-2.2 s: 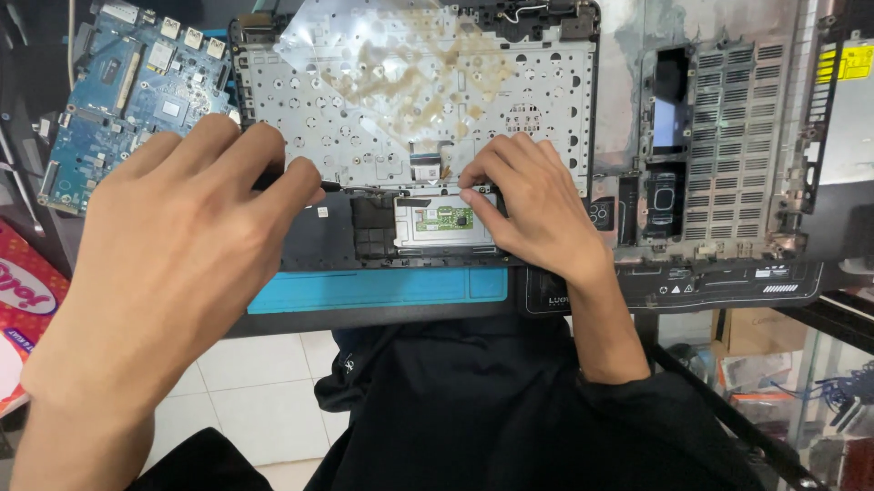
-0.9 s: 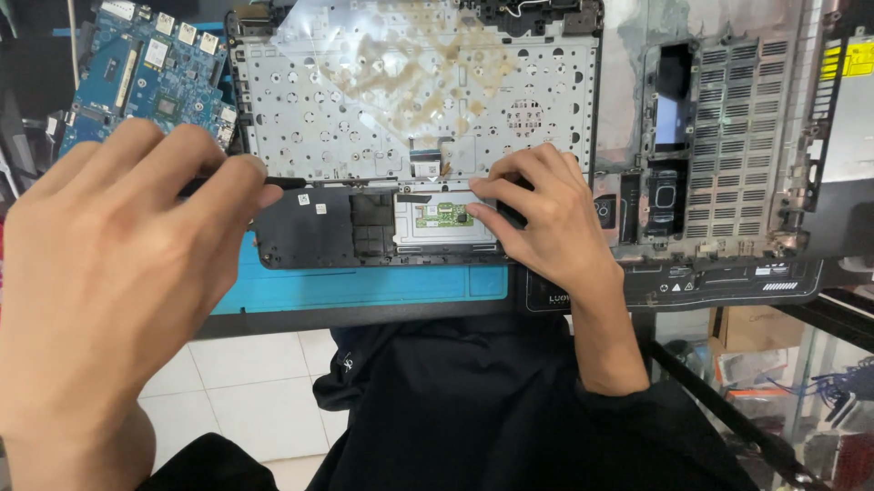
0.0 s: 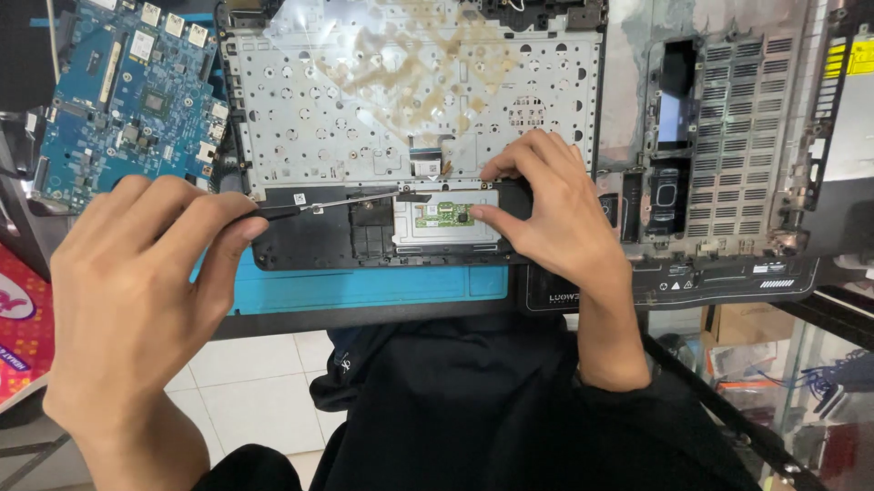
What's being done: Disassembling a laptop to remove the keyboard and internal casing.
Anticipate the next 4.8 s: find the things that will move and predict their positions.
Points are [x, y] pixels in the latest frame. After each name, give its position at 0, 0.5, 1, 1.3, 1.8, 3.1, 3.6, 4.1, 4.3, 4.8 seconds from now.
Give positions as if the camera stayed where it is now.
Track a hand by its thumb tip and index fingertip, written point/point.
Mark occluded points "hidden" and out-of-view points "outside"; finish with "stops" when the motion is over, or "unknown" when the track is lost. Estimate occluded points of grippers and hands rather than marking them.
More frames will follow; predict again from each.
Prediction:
black-handled screwdriver: [296, 210] [315, 204] [362, 202] [326, 196] [318, 234] [341, 241] [348, 231] [348, 224] [315, 230] [330, 234]
left hand: [258, 222]/[240, 210] [276, 214]/[262, 202] [326, 213]/[311, 197] [290, 215]/[275, 206] [276, 239]/[267, 243] [307, 248]/[294, 248] [319, 245]/[303, 236] [321, 241]/[306, 234] [275, 244]/[265, 245] [286, 247]/[278, 245]
right hand: [475, 217]/[487, 181] [488, 199]/[492, 148] [491, 195]/[493, 178] [482, 196]/[493, 182] [434, 215]/[436, 202] [422, 234]/[413, 220] [428, 220]/[425, 210] [453, 192]/[465, 179] [463, 193]/[480, 178] [465, 187]/[461, 167]

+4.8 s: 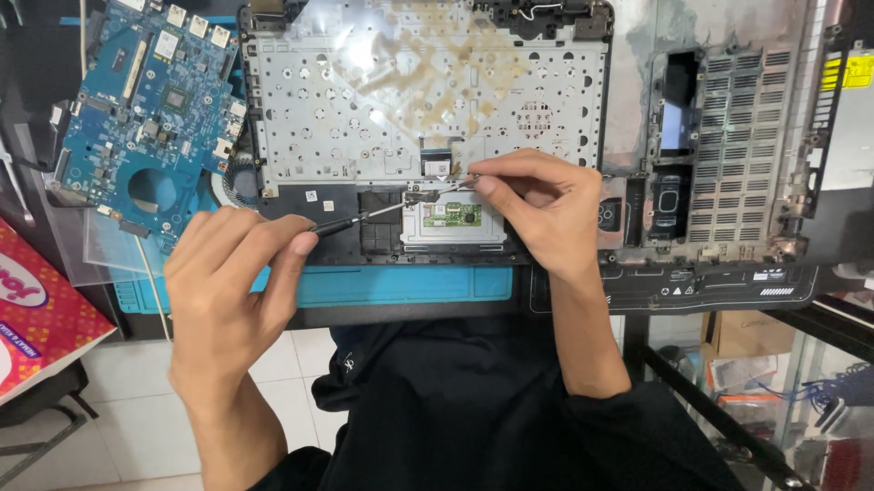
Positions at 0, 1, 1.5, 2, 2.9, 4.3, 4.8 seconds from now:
black-handled screwdriver: [352, 221] [361, 219] [388, 223] [385, 214] hidden [416, 212] [409, 215]
left hand: [309, 232]/[302, 230] [329, 237]/[316, 226] [367, 246]/[356, 222] [348, 240]/[342, 221] [400, 227]/[399, 204] [341, 249]/[351, 210] [330, 258]/[345, 219]
right hand: [482, 182]/[479, 163] [479, 180]/[478, 160] [481, 175]/[482, 152] [480, 194]/[469, 181] [477, 203]/[472, 188] [441, 213]/[443, 196] [450, 212]/[453, 193]

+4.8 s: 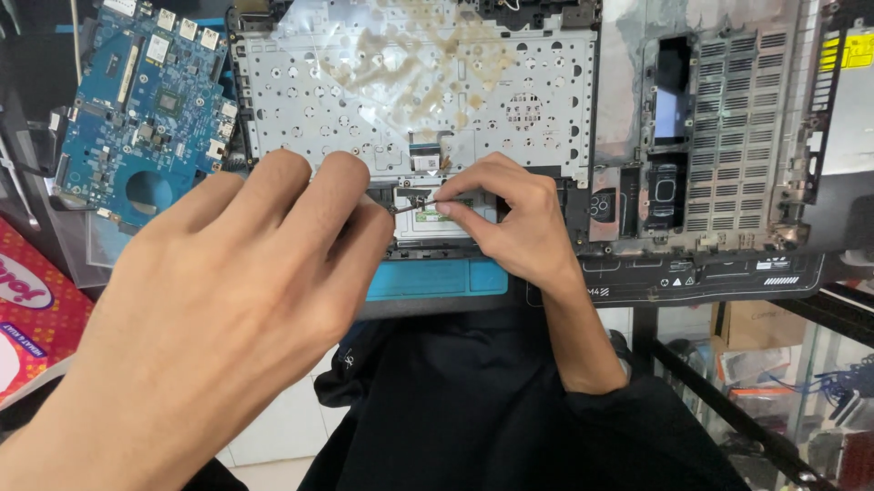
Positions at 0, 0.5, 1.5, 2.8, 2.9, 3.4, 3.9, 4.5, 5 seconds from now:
black-handled screwdriver: [396, 211] [392, 214] [387, 213] [372, 199] [374, 197] [388, 191] hidden hidden hidden
left hand: [317, 257]/[331, 216] [312, 261]/[327, 216] [309, 254]/[321, 221] [297, 246]/[299, 226] [301, 240]/[299, 219] [315, 241]/[322, 218] [353, 228]/[332, 195] [339, 229]/[349, 182] [340, 242]/[359, 194]
right hand: [444, 209]/[446, 190] [448, 210]/[450, 191] [446, 207]/[445, 188] [439, 214]/[439, 161] [438, 212]/[437, 165] [437, 214]/[434, 176] [438, 211]/[433, 173] [440, 217]/[428, 186] [438, 216]/[431, 185]

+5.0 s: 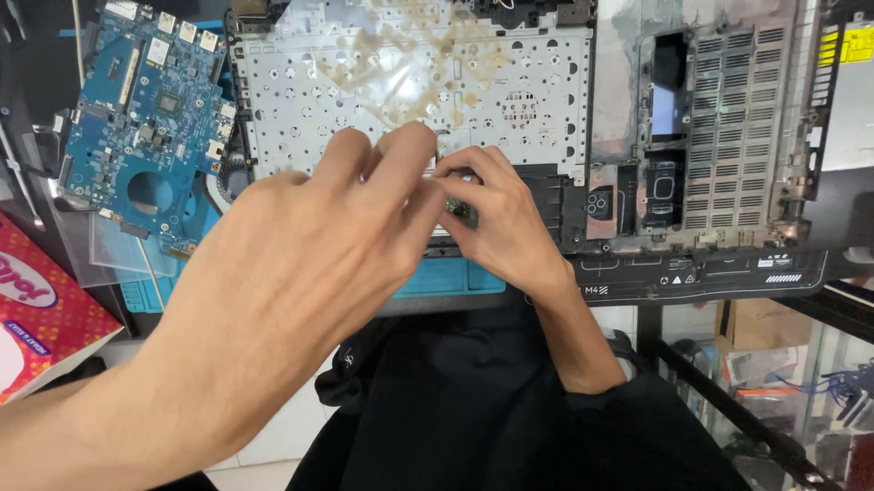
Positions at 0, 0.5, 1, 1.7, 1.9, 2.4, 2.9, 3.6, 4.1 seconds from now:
black-handled screwdriver: hidden hidden hidden [83, 160] [85, 193] [123, 246] [162, 279] [173, 312] [168, 312]
left hand: [333, 240]/[351, 192] [328, 231]/[334, 204] [333, 230]/[338, 205] [65, 190]/[66, 203] [60, 216]/[70, 226] [107, 265]/[109, 267] [140, 292]/[144, 295] [157, 326]/[150, 318] [155, 325]/[145, 316]
right hand: [435, 214]/[427, 183] [437, 215]/[426, 185] [437, 216]/[429, 184] [397, 264]/[381, 213] [400, 286]/[361, 229] [436, 259]/[386, 217] [432, 265]/[389, 221] [424, 270]/[389, 221] [424, 267]/[388, 221]

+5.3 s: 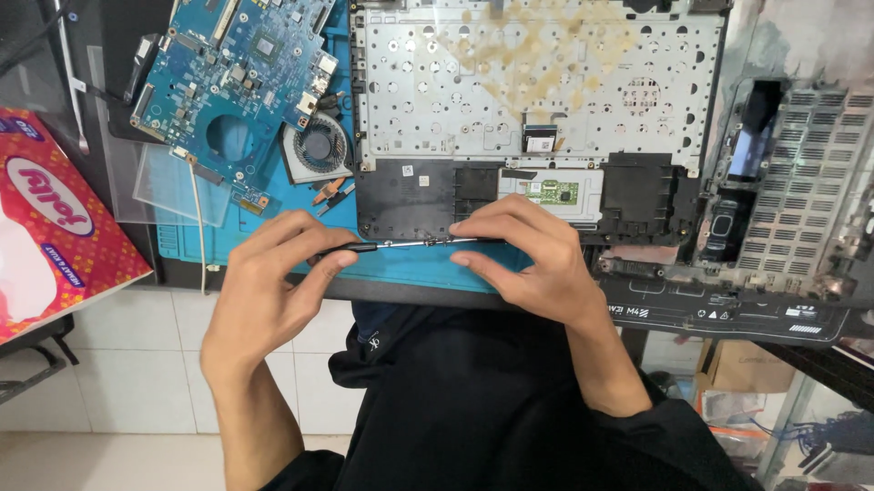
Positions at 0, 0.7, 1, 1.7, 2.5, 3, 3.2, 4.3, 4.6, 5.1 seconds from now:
black-handled screwdriver: [374, 245] [389, 249] [394, 247] [384, 231] [426, 220] [435, 213] [449, 205] [599, 141] hidden hidden
laptop top case with keyboard plate and touchpad: [533, 112] [533, 112] [533, 112] [533, 112] [529, 101] [524, 103] [520, 103] [524, 91] [525, 89] [533, 105]
left hand: [348, 253]/[347, 234] [368, 260]/[363, 242] [371, 256]/[365, 239] [358, 236]/[353, 226] [403, 231]/[401, 209] [410, 228]/[410, 198] [418, 220]/[423, 189] [540, 168]/[569, 127] [567, 195]/[595, 161] [576, 185]/[581, 161]
right hand: [457, 257]/[461, 226] [449, 248]/[455, 229] [454, 244]/[454, 231] [546, 197]/[541, 194] [562, 195]/[545, 195] [560, 193]/[542, 185] [560, 190]/[549, 178] [566, 171]/[584, 143] [572, 170]/[586, 140] [575, 177]/[596, 138]

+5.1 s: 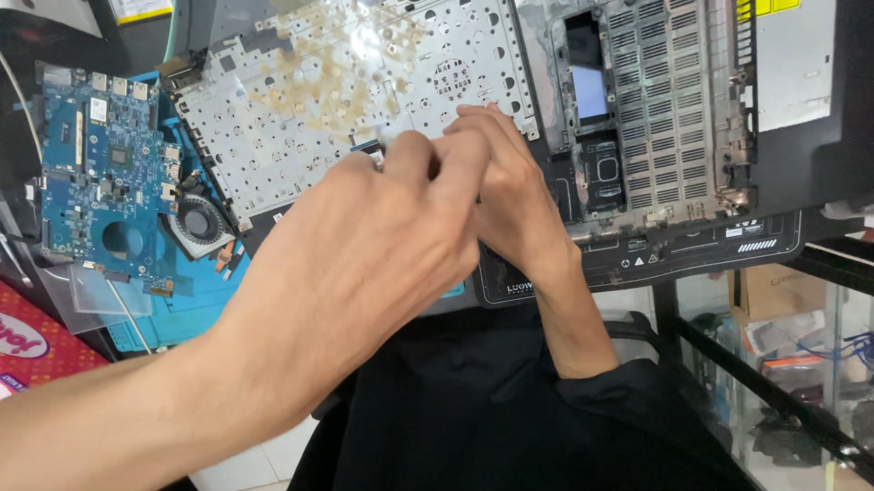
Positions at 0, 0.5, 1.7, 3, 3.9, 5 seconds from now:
black-handled screwdriver: hidden hidden hidden [289, 257] [187, 316] [200, 326]
laptop top case with keyboard plate and touchpad: [363, 123] [363, 123] [363, 123] [363, 123] [363, 123] [369, 158]
left hand: [372, 214]/[367, 190] [371, 213]/[370, 185] [373, 225]/[384, 197] [277, 266]/[269, 254] [199, 327]/[202, 326] [317, 288]/[271, 265]
right hand: [445, 185]/[441, 144] [439, 183]/[433, 144] [444, 187]/[440, 149] [386, 230]/[375, 214] [423, 296]/[395, 249] [421, 283]/[408, 256]

